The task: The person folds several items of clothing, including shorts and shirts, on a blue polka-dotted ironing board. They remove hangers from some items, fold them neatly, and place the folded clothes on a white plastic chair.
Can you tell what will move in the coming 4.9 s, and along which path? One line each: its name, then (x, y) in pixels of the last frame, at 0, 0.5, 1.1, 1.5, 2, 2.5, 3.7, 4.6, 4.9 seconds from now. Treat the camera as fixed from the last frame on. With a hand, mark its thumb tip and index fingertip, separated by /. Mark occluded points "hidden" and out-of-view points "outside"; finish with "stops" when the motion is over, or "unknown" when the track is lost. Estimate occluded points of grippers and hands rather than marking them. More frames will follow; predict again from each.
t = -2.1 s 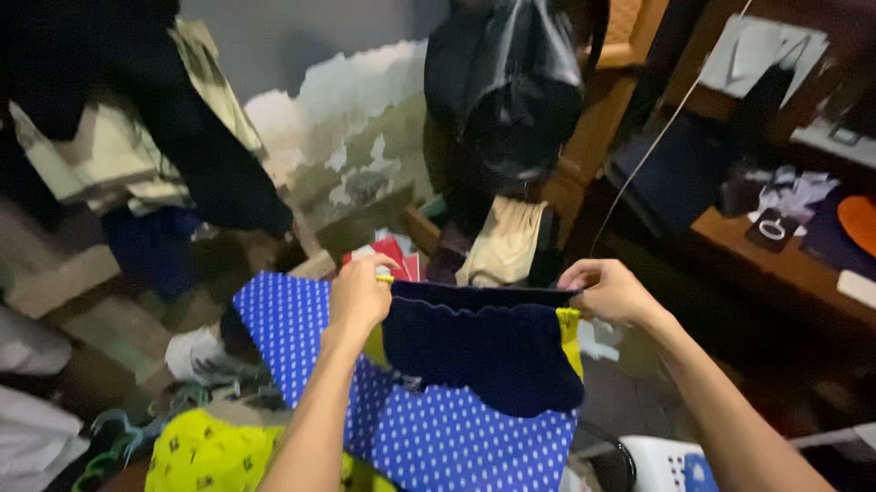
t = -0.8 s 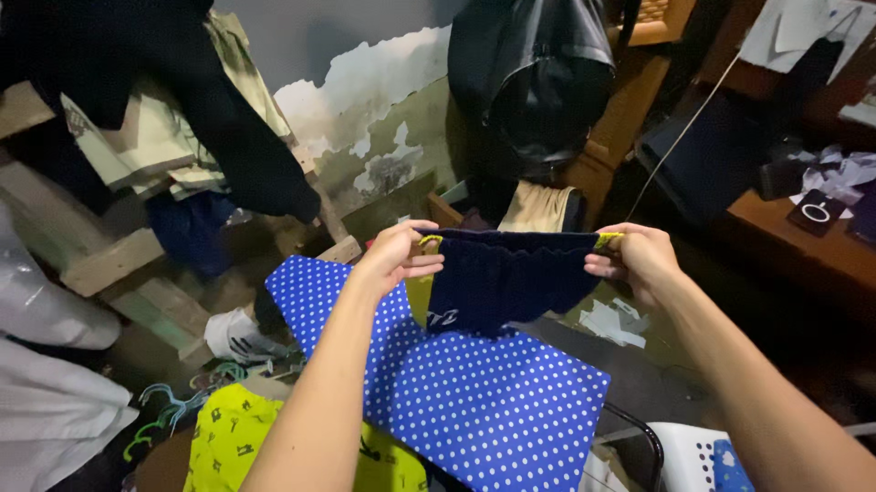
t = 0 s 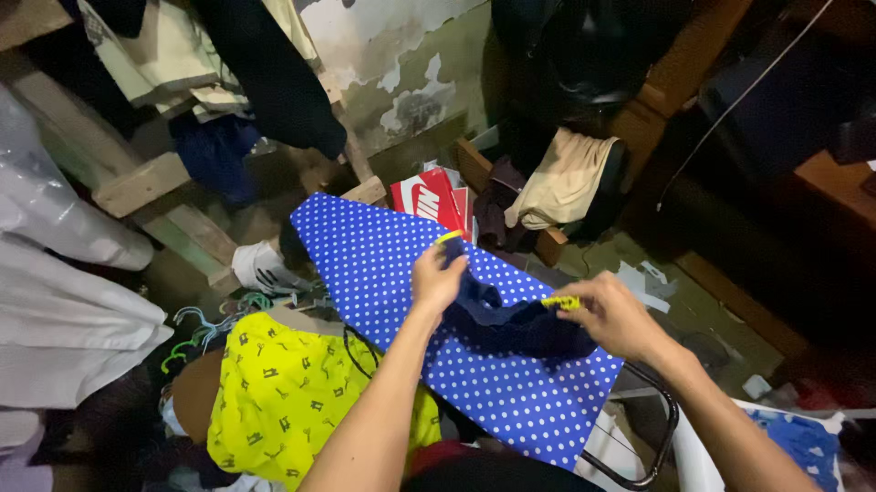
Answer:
navy shorts with yellow stripes: (513, 321) (529, 315) (536, 302) (544, 272) (532, 295) (520, 246) (519, 338) (528, 320) (601, 404)
left hand: (468, 257)/(458, 241) (532, 273)/(547, 251) (528, 274)/(537, 241) (524, 267)/(527, 244) (514, 266)/(532, 232) (486, 272)/(502, 238) (497, 342)/(486, 308) (490, 364)/(495, 337) (577, 390)/(583, 356)
right hand: (567, 319)/(556, 299) (555, 284)/(550, 265) (587, 255)/(599, 240) (577, 262)/(580, 231) (564, 255)/(568, 240) (551, 252)/(552, 230) (544, 341)/(535, 307) (543, 307)/(562, 297) (642, 374)/(693, 372)

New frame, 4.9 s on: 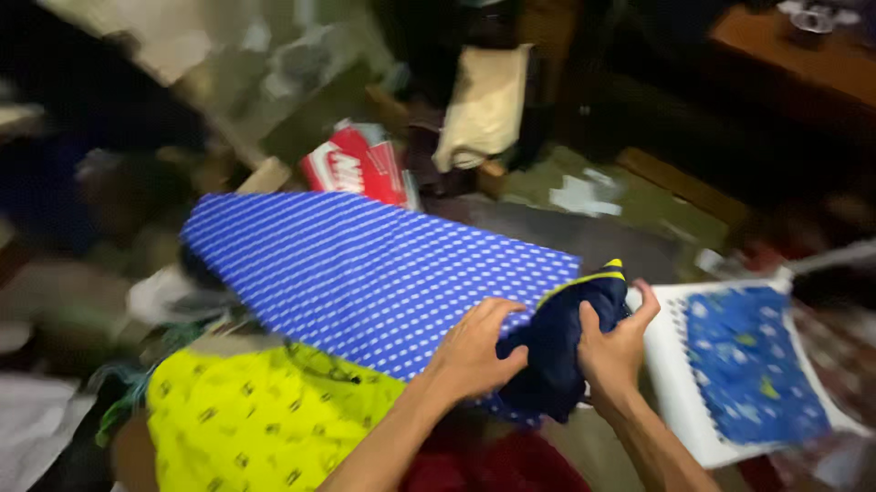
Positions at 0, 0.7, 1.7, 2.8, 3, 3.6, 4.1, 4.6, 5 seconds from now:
navy shorts with yellow stripes: (558, 342) (812, 439) outside (788, 343) stops
neon yellow patterned shorts with gray waistband: (267, 421) (267, 421) (267, 421) (267, 421) (267, 421) (267, 421) (267, 421) (284, 428) (258, 439)
left hand: (521, 350)/(521, 309) (765, 449)/(798, 403) (809, 388)/(835, 348) (762, 374)/(785, 344) (744, 371)/(762, 340) (471, 308)/(454, 281) (259, 376)/(233, 372) (243, 385)/(199, 385) (237, 362)/(236, 361)
right hand: (588, 305)/(639, 288) (814, 427)/(860, 416) outside (727, 362)/(727, 364) (714, 361)/(715, 360) (467, 299)/(467, 302) (252, 350)/(241, 320) (187, 391)/(163, 360) (219, 388)/(202, 356)

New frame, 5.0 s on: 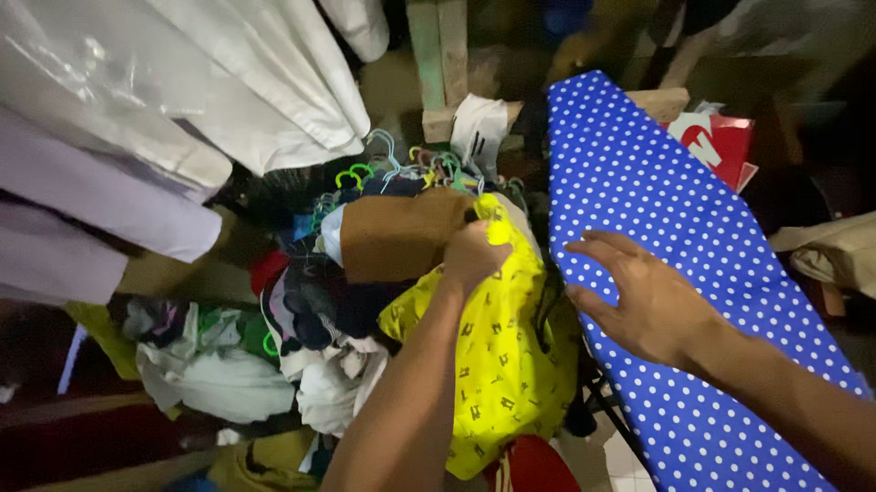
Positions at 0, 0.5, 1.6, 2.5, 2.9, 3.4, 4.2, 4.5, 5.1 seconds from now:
neon yellow patterned shorts with gray waistband: (495, 342) (609, 409) outside outside outside outside hidden hidden hidden
left hand: (504, 245)/(496, 240) (628, 288)/(636, 275) outside outside outside outside unknown
right hand: (569, 295)/(566, 243) (769, 336)/(791, 266) outside unknown

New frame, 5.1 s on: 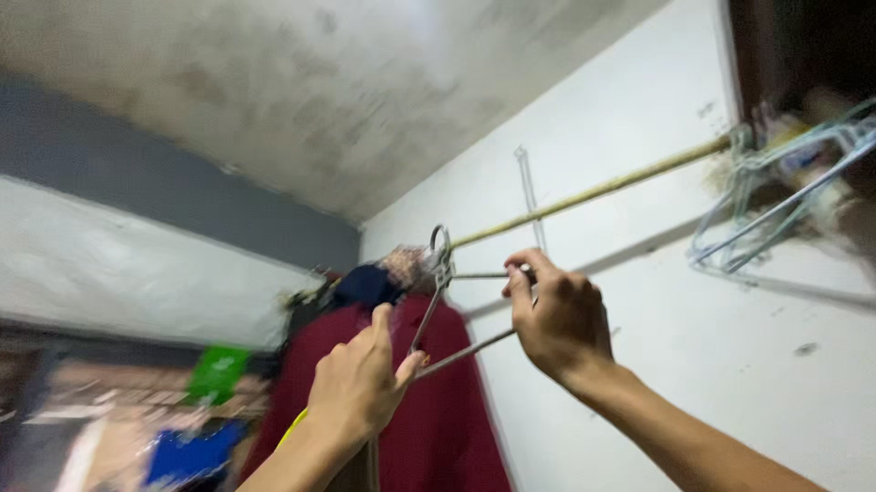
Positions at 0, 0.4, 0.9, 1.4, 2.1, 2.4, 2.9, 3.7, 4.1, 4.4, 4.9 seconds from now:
neon yellow patterned shorts with gray waistband: (328, 451) (526, 384) (603, 338) (598, 328) (556, 384) outside hidden hidden hidden hidden hidden
gray plastic hanger: (465, 309) (681, 229) (738, 178) (724, 197) (743, 202) hidden hidden hidden hidden hidden hidden
left hand: (421, 355)/(384, 302) (574, 276)/(537, 227) (637, 261)/(604, 217) (632, 261)/(603, 218) (606, 273)/(576, 246) (450, 420)/(415, 412) unknown
right hand: (518, 267)/(513, 266) (733, 190)/(725, 188) (799, 129)/(789, 136) (786, 119)/(785, 130) (670, 243)/(679, 224) outside outside unknown

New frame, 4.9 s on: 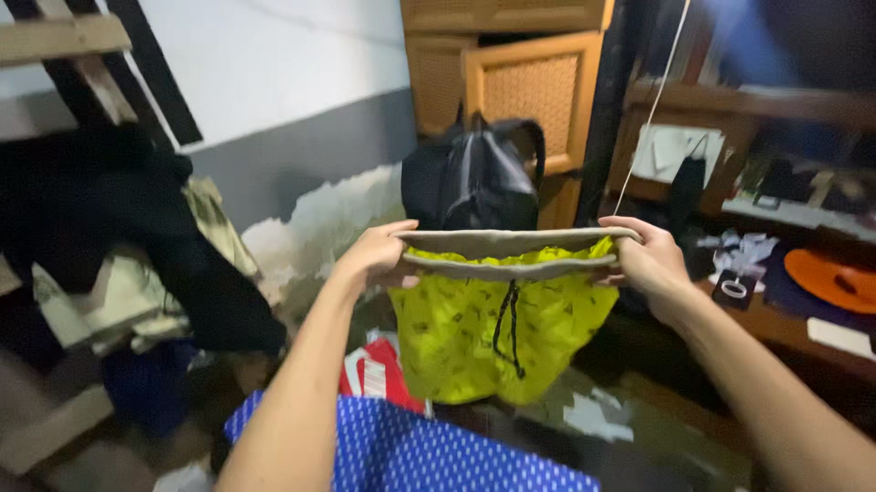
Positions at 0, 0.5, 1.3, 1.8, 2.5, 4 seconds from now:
neon yellow patterned shorts with gray waistband: (504, 314) (490, 454) (551, 446) (568, 443) (562, 423) (444, 456)
left hand: (394, 248)/(419, 229) (420, 433)/(396, 422) (534, 433)/(551, 408) (515, 427)/(513, 404) (525, 427)/(512, 363) (377, 407)/(389, 393)
right hand: (619, 241)/(594, 221) (580, 455)/(575, 439) (577, 458)/(555, 434) (581, 424)/(583, 403) (603, 384)/(604, 370) outside

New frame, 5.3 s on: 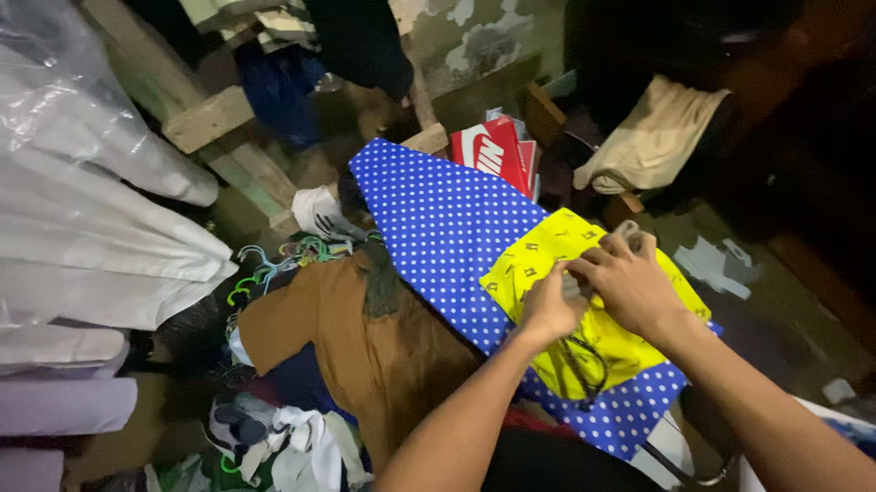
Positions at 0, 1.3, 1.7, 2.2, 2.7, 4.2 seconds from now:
neon yellow patterned shorts with gray waistband: (589, 307) (590, 258) outside outside outside outside
left hand: (588, 297)/(576, 265) (591, 331)/(592, 269) (781, 356)/(846, 352) outside outside outside
right hand: (604, 299)/(567, 262) (609, 281)/(607, 274) (845, 356)/(826, 348) outside outside outside

